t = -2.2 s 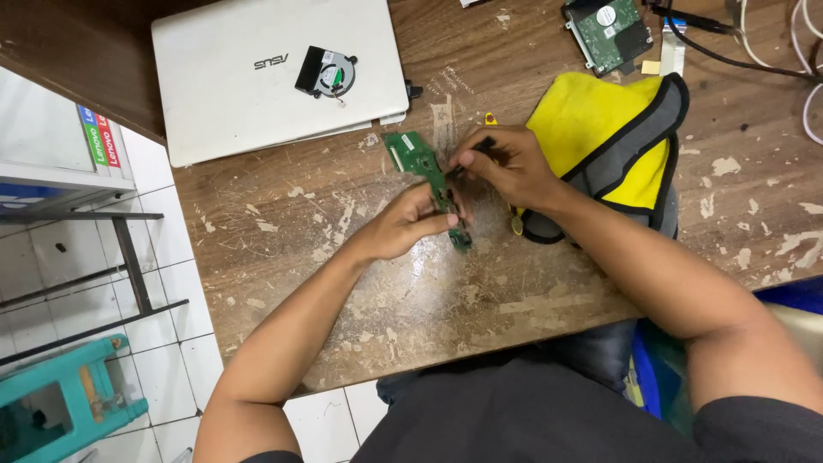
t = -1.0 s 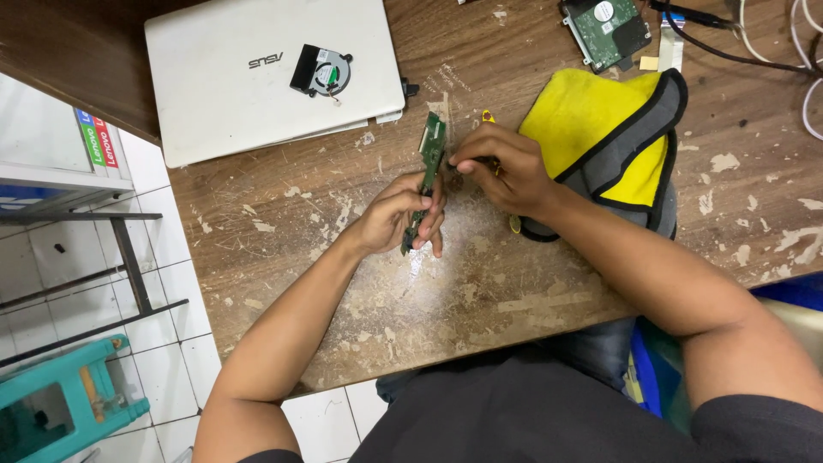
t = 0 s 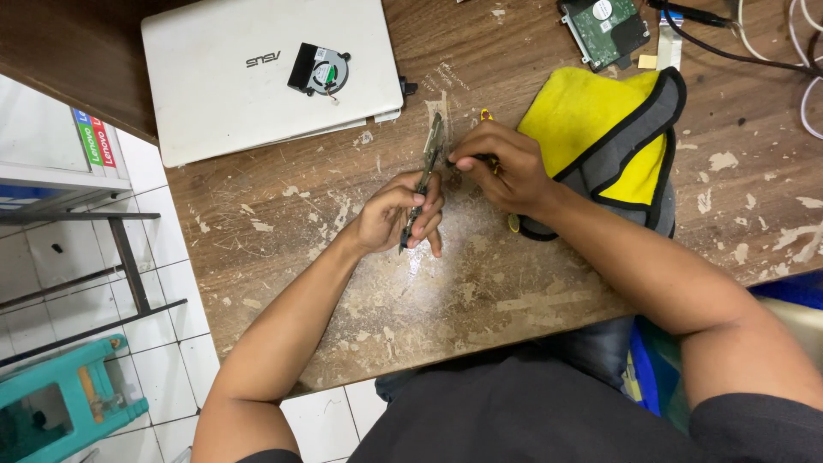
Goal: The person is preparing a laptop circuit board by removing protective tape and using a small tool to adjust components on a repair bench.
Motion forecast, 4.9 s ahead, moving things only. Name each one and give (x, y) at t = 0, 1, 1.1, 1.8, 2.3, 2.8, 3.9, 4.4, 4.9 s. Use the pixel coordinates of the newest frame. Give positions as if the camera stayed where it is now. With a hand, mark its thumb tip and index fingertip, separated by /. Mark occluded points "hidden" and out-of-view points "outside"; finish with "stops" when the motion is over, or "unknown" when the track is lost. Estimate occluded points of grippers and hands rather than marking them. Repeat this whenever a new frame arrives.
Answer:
small black stick tool: (480, 158) (473, 167) (473, 167) (474, 167) (480, 149) (477, 157) (481, 145) (485, 136) (487, 136)
left hand: (421, 202)/(430, 206) (436, 195)/(446, 202) (436, 195)/(446, 202) (437, 195)/(448, 203) (433, 198)/(444, 208) (435, 195)/(441, 207) (427, 189)/(432, 200) (413, 191)/(434, 204) (406, 188)/(441, 202)
right hand: (456, 160)/(450, 160) (440, 167)/(438, 167) (442, 168)/(439, 168) (439, 166)/(437, 166) (452, 152)/(450, 170) (444, 158)/(440, 158) (455, 138)/(450, 144) (459, 129)/(456, 140) (460, 130)/(456, 142)

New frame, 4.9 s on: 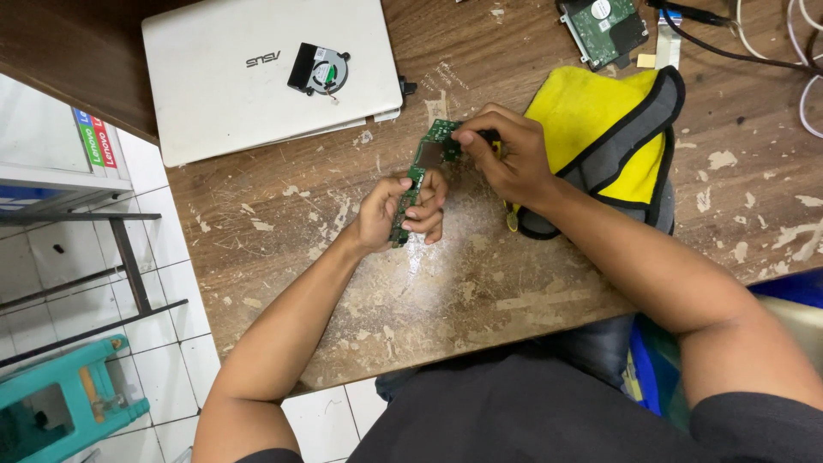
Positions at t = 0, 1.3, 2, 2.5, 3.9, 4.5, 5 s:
small black stick tool: (486, 135) (486, 149) (481, 151) (478, 152) (480, 147) (478, 147) (495, 134)
left hand: (406, 187)/(441, 201) (408, 156)/(433, 182) (411, 155)/(434, 182) (409, 156)/(431, 185) (409, 157)/(430, 186) (409, 156)/(435, 181) (410, 157)/(437, 182)
right hand: (459, 129)/(456, 141) (458, 145)/(455, 146) (439, 166)/(438, 164) (453, 148)/(453, 146) (453, 144)/(453, 147) (452, 144)/(445, 148) (474, 133)/(463, 128)

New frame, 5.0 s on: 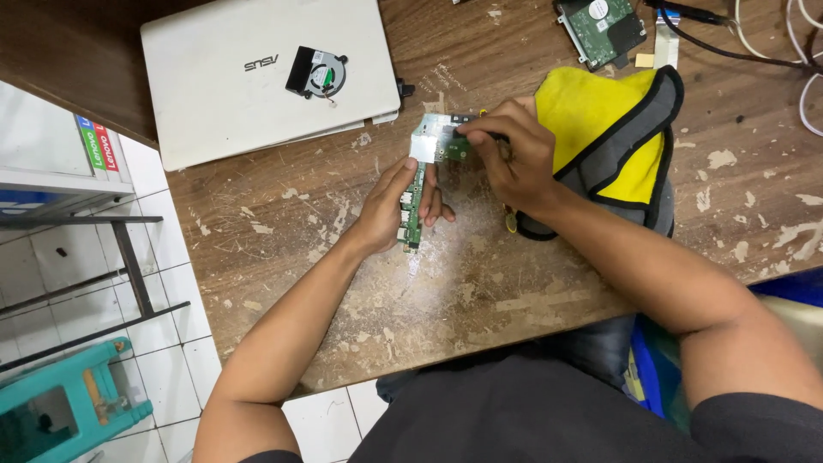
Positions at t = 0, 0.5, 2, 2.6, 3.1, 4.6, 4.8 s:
green L-shaped circuit board: (422, 166) (422, 175) (423, 214) (437, 208) (434, 202) (428, 200) (427, 200)
small black stick tool: (492, 136) (475, 143) (478, 161) (469, 156) (470, 158) (474, 170) (472, 171)
left hand: (408, 160)/(435, 184) (411, 168)/(434, 191) (430, 216)/(441, 232) (440, 202)/(446, 219) (445, 193)/(444, 215) (438, 187)/(432, 214) (439, 187)/(429, 213)
right hand: (471, 135)/(460, 130) (452, 137)/(453, 135) (457, 166)/(450, 172) (457, 164)/(448, 163) (454, 166)/(451, 168) (453, 179)/(450, 182) (454, 183)/(452, 188)

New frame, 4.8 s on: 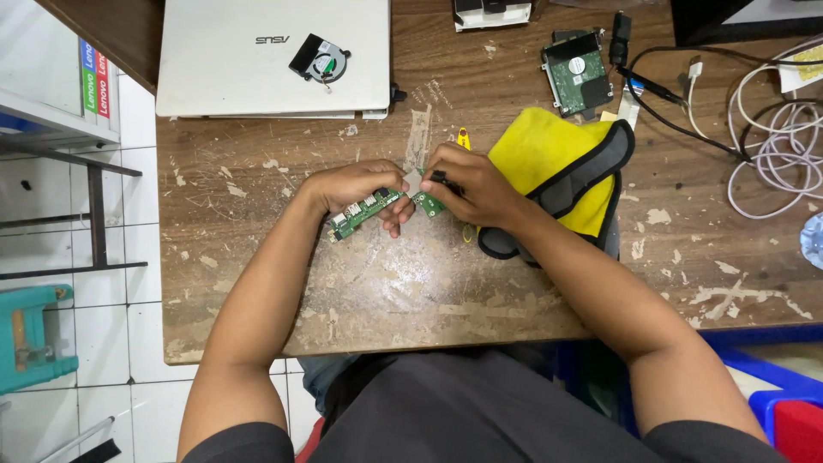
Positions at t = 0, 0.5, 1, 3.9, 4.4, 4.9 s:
small black stick tool: (440, 176) (441, 174) (445, 164) (417, 159) (420, 157) (422, 169)
left hand: (409, 185)/(395, 208) (409, 185)/(391, 205) (407, 184)/(388, 204) (422, 176)/(409, 213) (425, 178)/(411, 213) (423, 194)/(402, 224)
right hand: (422, 183)/(419, 187) (422, 179)/(413, 179) (429, 170)/(417, 159) unknown

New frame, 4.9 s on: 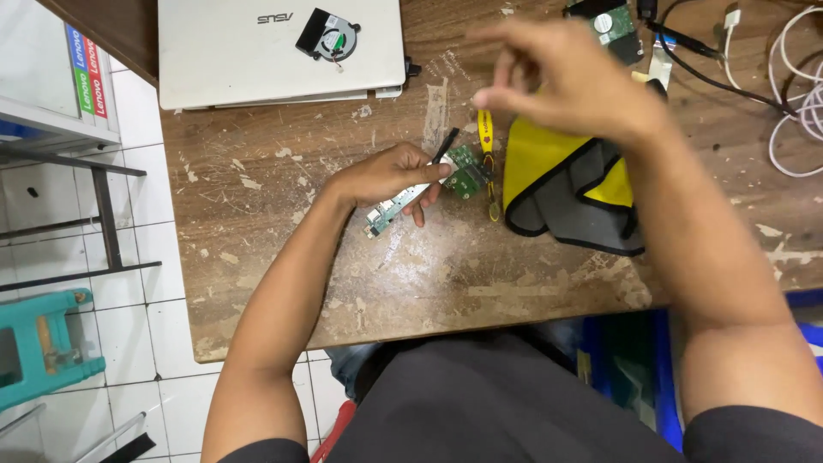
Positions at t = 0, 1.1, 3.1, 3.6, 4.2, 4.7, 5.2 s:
small black stick tool: (445, 147) (459, 150) (452, 155) (454, 154) (454, 152) (465, 153) (467, 152)
left hand: (448, 173)/(427, 207) (448, 173)/(443, 196) (444, 168)/(441, 195) (443, 168)/(443, 192) (448, 168)/(435, 189) (447, 167)/(456, 182) (443, 167)/(460, 173)
right hand: (469, 119)/(458, 57) (463, 148)/(459, 146) unknown

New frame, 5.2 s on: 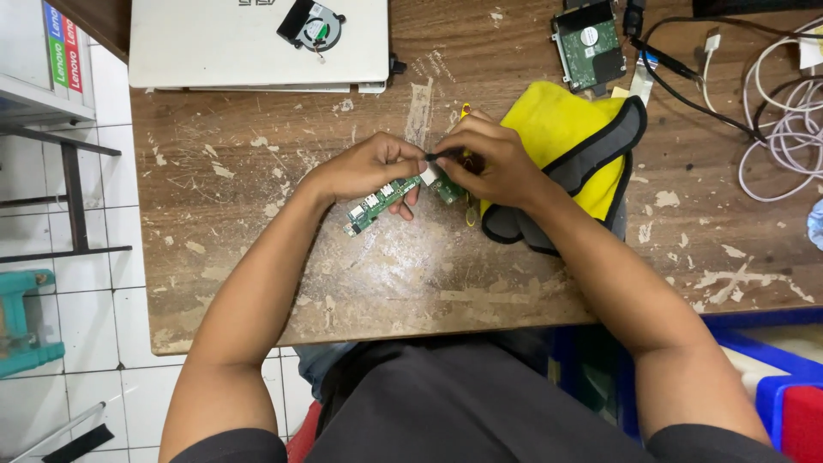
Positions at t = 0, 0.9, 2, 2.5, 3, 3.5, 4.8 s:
green L-shaped circuit board: (410, 184) (407, 184) (409, 182) (407, 183) (405, 179) (404, 177) (405, 164)
small black stick tool: (446, 154) (451, 141) (463, 138) (460, 154) (461, 152) (464, 141) (472, 131)
left hand: (422, 168)/(439, 175) (415, 174)/(436, 174) (415, 174)/(435, 174) (419, 175)/(434, 174) (418, 172)/(432, 174) (416, 170)/(430, 168) (421, 149)/(423, 157)
right hand: (438, 159)/(435, 153) (441, 146)/(435, 142) (448, 143)/(444, 142) (441, 158)/(437, 155) (445, 154)/(439, 151) (449, 146)/(443, 144) (457, 132)/(451, 134)

